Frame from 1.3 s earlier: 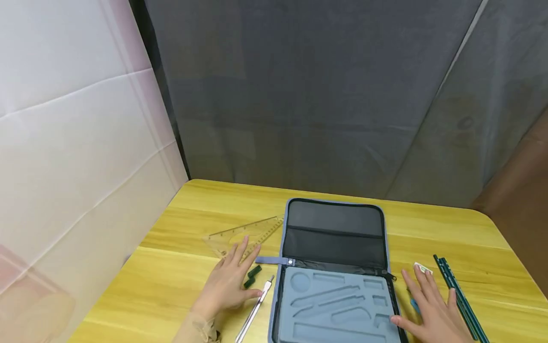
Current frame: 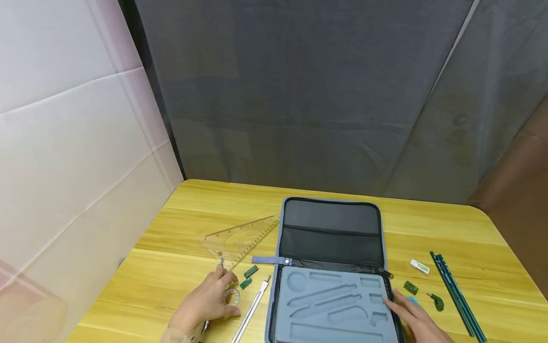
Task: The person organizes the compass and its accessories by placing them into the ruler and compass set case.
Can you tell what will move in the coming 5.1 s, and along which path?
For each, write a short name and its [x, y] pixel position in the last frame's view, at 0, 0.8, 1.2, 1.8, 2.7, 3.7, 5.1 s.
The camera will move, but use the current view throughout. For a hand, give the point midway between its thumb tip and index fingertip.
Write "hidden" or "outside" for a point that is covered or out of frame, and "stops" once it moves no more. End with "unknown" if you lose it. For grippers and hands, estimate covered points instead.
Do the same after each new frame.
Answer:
small round clear protractor: [232, 297] [232, 298] [232, 298] [241, 291] [270, 275] [292, 277] [299, 281]
left hand: [229, 296] [228, 300] [227, 300] [235, 290] [260, 273] [286, 277] [292, 285]

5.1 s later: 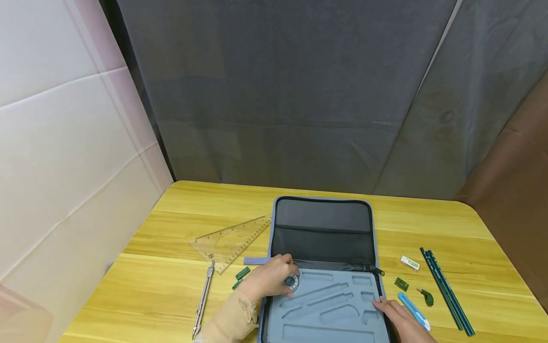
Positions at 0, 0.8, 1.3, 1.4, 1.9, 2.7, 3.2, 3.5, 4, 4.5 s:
left hand: [285, 286] [283, 285] [281, 284] [281, 284] [280, 283] [252, 269] [222, 269] [206, 273] [198, 284] [199, 283]

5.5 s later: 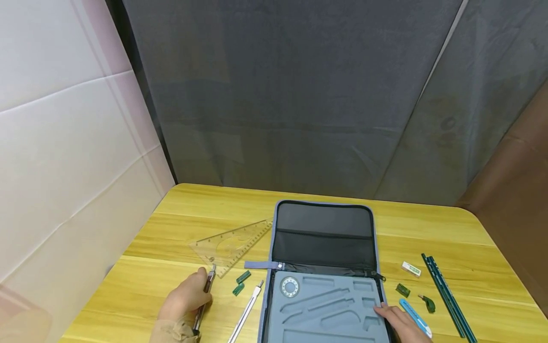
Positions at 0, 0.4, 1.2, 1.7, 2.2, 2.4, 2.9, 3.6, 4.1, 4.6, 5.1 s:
dark steel drawing compass: [205, 300] [204, 298] [223, 284] [258, 279] [285, 283] [295, 284] [311, 290] [317, 297] stops
left hand: [197, 289] [197, 288] [221, 274] [255, 269] [281, 277] [290, 278] [304, 286] [312, 291] [314, 293] [315, 295] [317, 296]

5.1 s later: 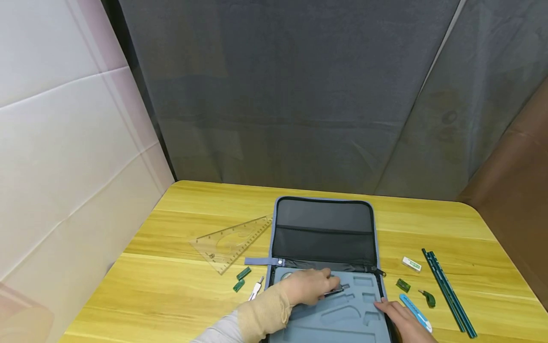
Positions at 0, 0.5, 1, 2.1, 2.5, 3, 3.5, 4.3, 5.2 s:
bright silver drawing compass: [256, 292] [256, 292] [256, 292] [256, 292] [256, 292] [256, 292] [256, 292] [245, 312] [245, 311]
left hand: [317, 292] [316, 292] [317, 291] [311, 297] [294, 287] [262, 283] [243, 290] [239, 301] [237, 303]

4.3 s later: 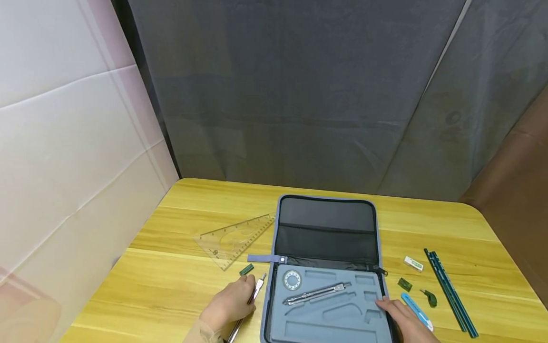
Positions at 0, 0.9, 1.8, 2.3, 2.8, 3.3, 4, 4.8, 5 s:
bright silver drawing compass: [247, 308] [247, 307] [258, 302] [296, 299] [311, 300] [317, 304] [323, 304] stops
left hand: [241, 297] [240, 299] [254, 292] [288, 294] [305, 294] [314, 295] [320, 298] stops

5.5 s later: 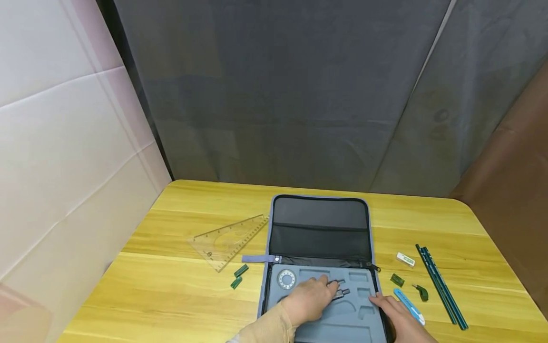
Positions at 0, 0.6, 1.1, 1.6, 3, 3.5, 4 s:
left hand: [314, 297] [310, 304] [306, 305] [302, 305] [297, 298] [261, 268] [236, 264]

